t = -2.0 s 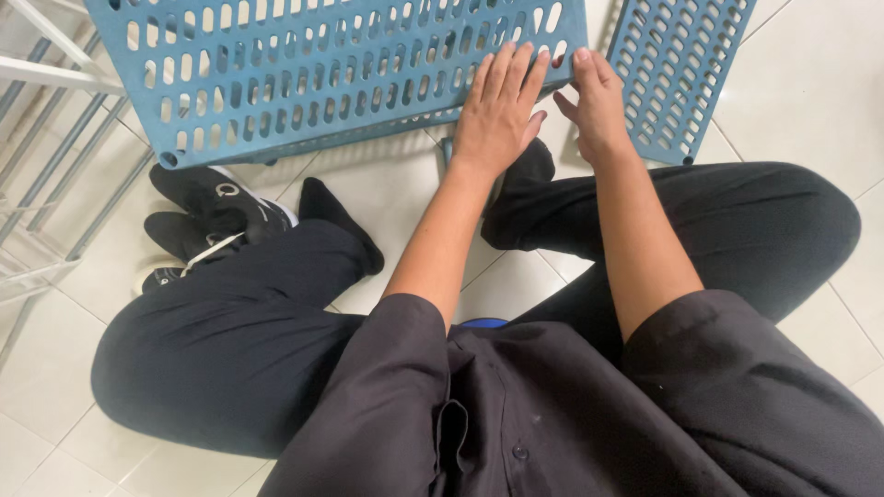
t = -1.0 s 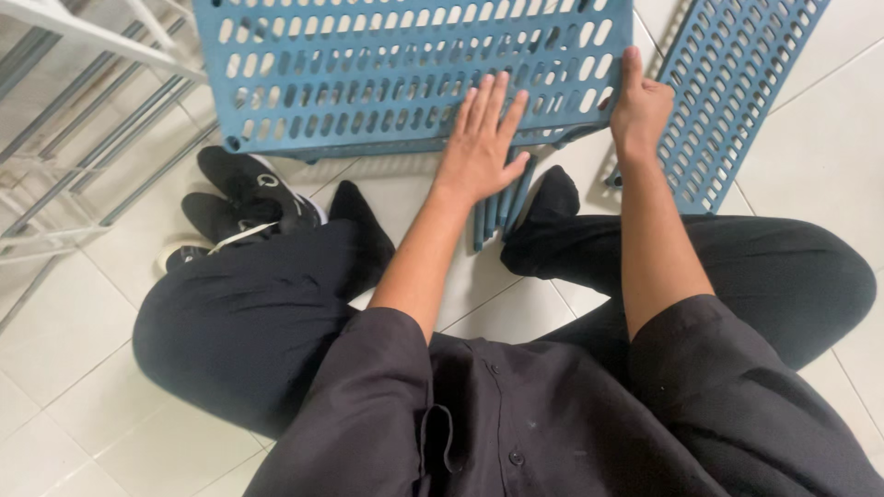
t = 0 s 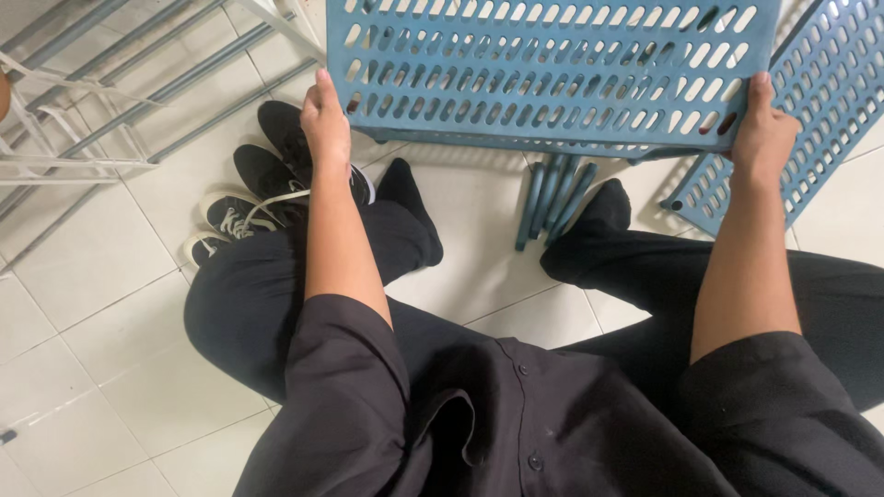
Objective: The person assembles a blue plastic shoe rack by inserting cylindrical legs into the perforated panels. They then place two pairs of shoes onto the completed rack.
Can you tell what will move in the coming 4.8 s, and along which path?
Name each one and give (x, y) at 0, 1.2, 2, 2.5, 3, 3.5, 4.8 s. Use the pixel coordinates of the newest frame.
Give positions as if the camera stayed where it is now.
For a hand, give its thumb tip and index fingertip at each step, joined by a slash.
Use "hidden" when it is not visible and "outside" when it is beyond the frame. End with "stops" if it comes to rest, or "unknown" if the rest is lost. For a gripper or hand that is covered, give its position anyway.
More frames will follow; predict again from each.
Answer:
partly assembled blue shoe rack: (550, 64) (591, 111) (572, 114) (572, 116) (560, 102) (577, 104) (527, 28)
left hand: (321, 74)/(342, 83) (384, 101)/(387, 72) (390, 96)/(384, 82) (386, 99)/(379, 76) (373, 93)/(362, 45) (401, 100)/(362, 50) (397, 101)/(364, 29)
right hand: (764, 73)/(731, 119) (375, 109)/(382, 68) (392, 99)/(403, 73) (389, 103)/(404, 70) (387, 98)/(399, 72) (387, 61)/(374, 10) (665, 109)/(748, 95)

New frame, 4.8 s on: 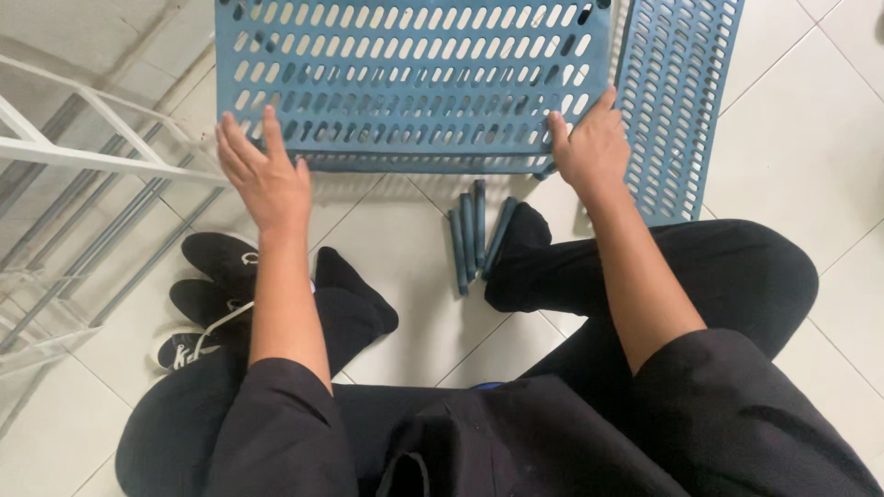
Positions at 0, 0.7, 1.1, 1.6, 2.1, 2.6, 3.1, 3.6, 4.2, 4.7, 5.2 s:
partly assembled blue shoe rack: (412, 76) (399, 89) (411, 88) (434, 72) (418, 85) (402, 73) (385, 80) (356, 81) (363, 82) (396, 96) (419, 99)
left hand: (316, 162)/(265, 109) (439, 164)/(361, 143) (410, 138)/(341, 93) (386, 95)/(317, 33) (503, 172)/(522, 137) (482, 120)/(501, 99) (456, 127)/(482, 101) (449, 116)/(440, 80) (439, 119)/(454, 102) (481, 152)/(466, 105) (378, 139)/(380, 155)
right hand: (555, 117)/(621, 90) (534, 159)/(572, 149) (580, 101)/(614, 83) (541, 114)/(543, 105) (529, 125)/(518, 114) (494, 125)/(487, 90) (472, 124)/(456, 101) (465, 111)/(440, 93) (479, 118)/(454, 114) (499, 110)/(487, 128) (521, 107)/(501, 123)

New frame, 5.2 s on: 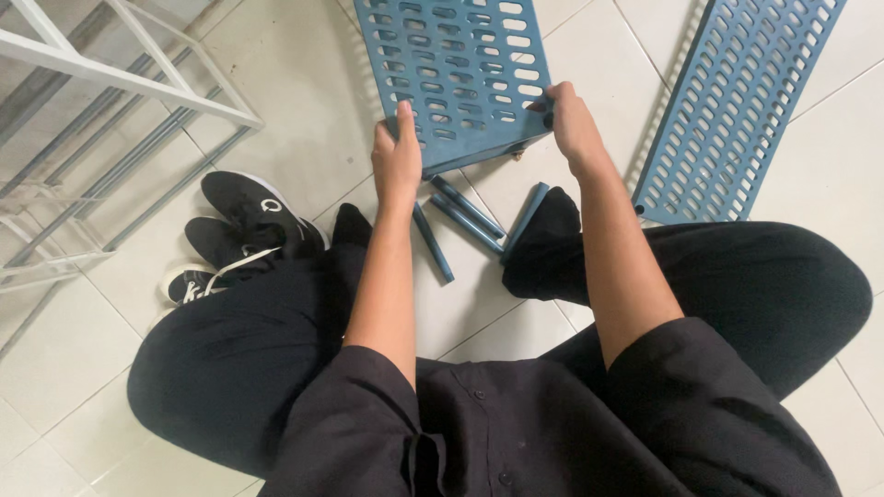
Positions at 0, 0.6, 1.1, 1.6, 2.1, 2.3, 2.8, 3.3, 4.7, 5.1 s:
partly assembled blue shoe rack: (453, 62) (445, 46) (437, 46) (438, 61) (435, 52) (442, 47) (459, 56) (459, 56) (446, 40) (463, 46)
blue plastic tube leg: (470, 208) (470, 208) (470, 208) (470, 208) (470, 208) (470, 208) (470, 208) (480, 208) (453, 125) (438, 123)
left hand: (406, 102)/(405, 120) (419, 106)/(406, 121) (422, 120)/(405, 136) (421, 162)/(408, 170) (412, 168)/(412, 190) (412, 168)/(409, 184) (421, 232)/(397, 205) (422, 231)/(411, 214) (414, 166)/(386, 113) (423, 164)/(388, 113)
right hand: (562, 82)/(537, 97) (525, 64)/(531, 115) (522, 75)/(530, 119) (532, 102)/(539, 117) (535, 119)/(521, 130) (536, 116)/(519, 130) (495, 207)/(497, 206) (493, 227)/(495, 217) (450, 151)/(483, 133) (435, 151)/(440, 125)

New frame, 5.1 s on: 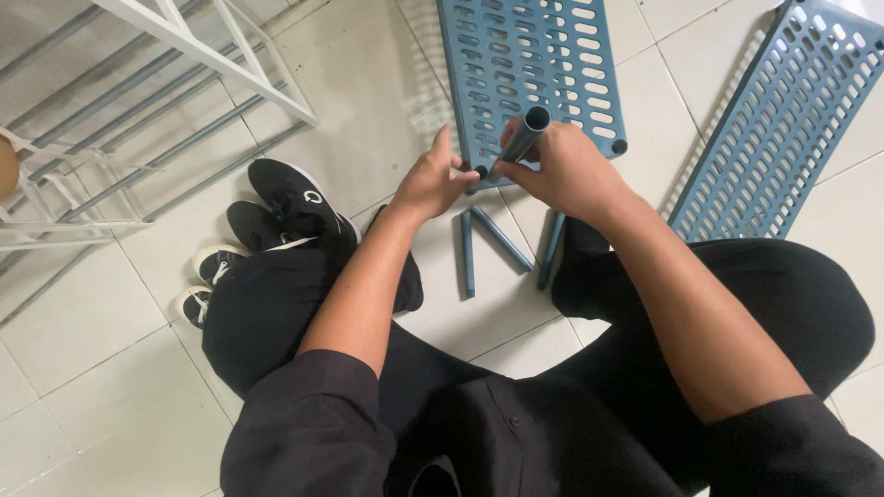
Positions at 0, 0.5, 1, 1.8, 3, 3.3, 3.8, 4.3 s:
partly assembled blue shoe rack: (530, 66) (535, 61) (530, 58) (525, 52) (530, 71) (532, 75) (533, 65) (545, 77)
blue plastic tube leg: (517, 145) (506, 151) (500, 166) (490, 165) (474, 167) (475, 160) (484, 158) (509, 177)
left hand: (473, 178)/(445, 122) (495, 195)/(474, 124) (492, 191)/(482, 133) (493, 181)/(461, 117) (484, 174)/(479, 182) (480, 184)/(480, 169) (488, 188)/(470, 159) (497, 196)/(492, 162)
right hand: (500, 170)/(508, 145) (490, 177)/(496, 156) (483, 185)/(494, 117) (472, 170)/(495, 160) (446, 140)/(475, 160) (459, 134)/(474, 150) (457, 138)/(479, 145) (484, 178)/(499, 182)

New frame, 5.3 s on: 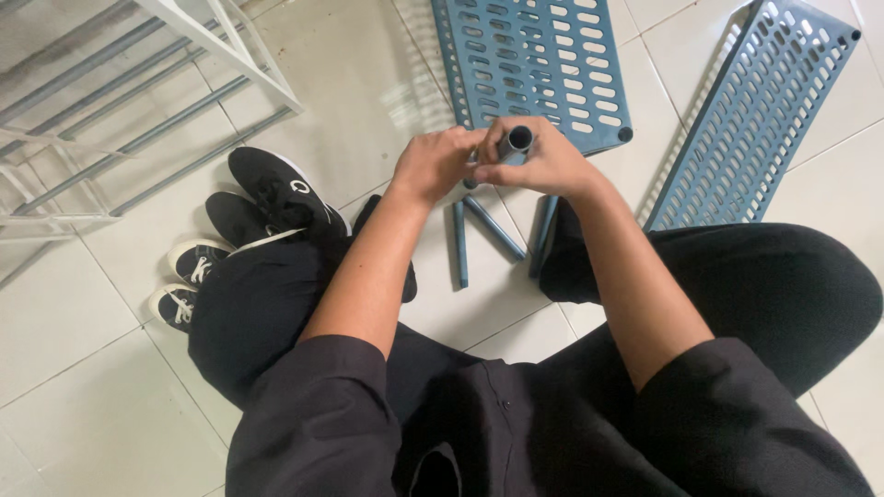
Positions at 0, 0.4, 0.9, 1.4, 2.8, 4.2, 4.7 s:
partly assembled blue shoe rack: (530, 58) (529, 63) (527, 68) (531, 75) (528, 63) (530, 55) (535, 38)
left hand: (479, 161)/(485, 150) (478, 160)/(479, 141) (473, 165)/(485, 127) (476, 167)/(473, 139) (466, 180)/(469, 163) (477, 174)/(493, 114) (484, 179)/(500, 143)
right hand: (484, 174)/(503, 163) (500, 126)/(492, 153) (509, 157)/(523, 124) (513, 154)/(512, 131) (497, 168)/(504, 156) (495, 165)/(496, 131) (514, 118)/(505, 150)

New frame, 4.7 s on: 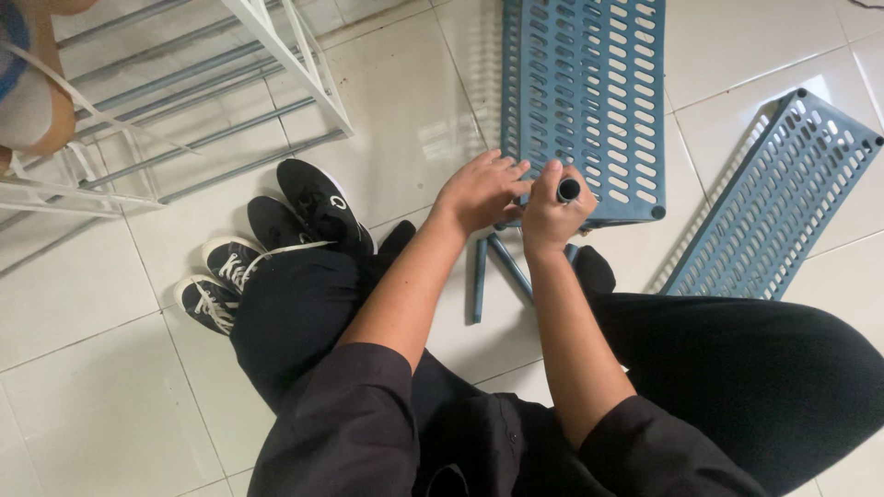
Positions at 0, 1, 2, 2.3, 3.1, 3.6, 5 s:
partly assembled blue shoe rack: (586, 94) (570, 90) (577, 116) (576, 108) (576, 108) (576, 108) (547, 99)
blue plastic tube leg: (548, 199) (527, 190) (505, 153) (492, 136) (492, 136) (492, 136) (460, 120)
blue plastic tube leg: (511, 268) (511, 268) (511, 268) (511, 268) (524, 258) hidden (620, 174)
left hand: (517, 213)/(536, 182) (495, 213)/(524, 167) (483, 183)/(482, 157) (490, 222)/(472, 190) (483, 253)/(482, 234) (554, 252)/(559, 232) (520, 183)/(538, 156)
right hand: (556, 162)/(543, 190) (519, 166)/(514, 190) (556, 222)/(566, 181) (596, 211)/(612, 206) (522, 271)/(520, 259) (535, 286)/(535, 273) (589, 181)/(596, 173)

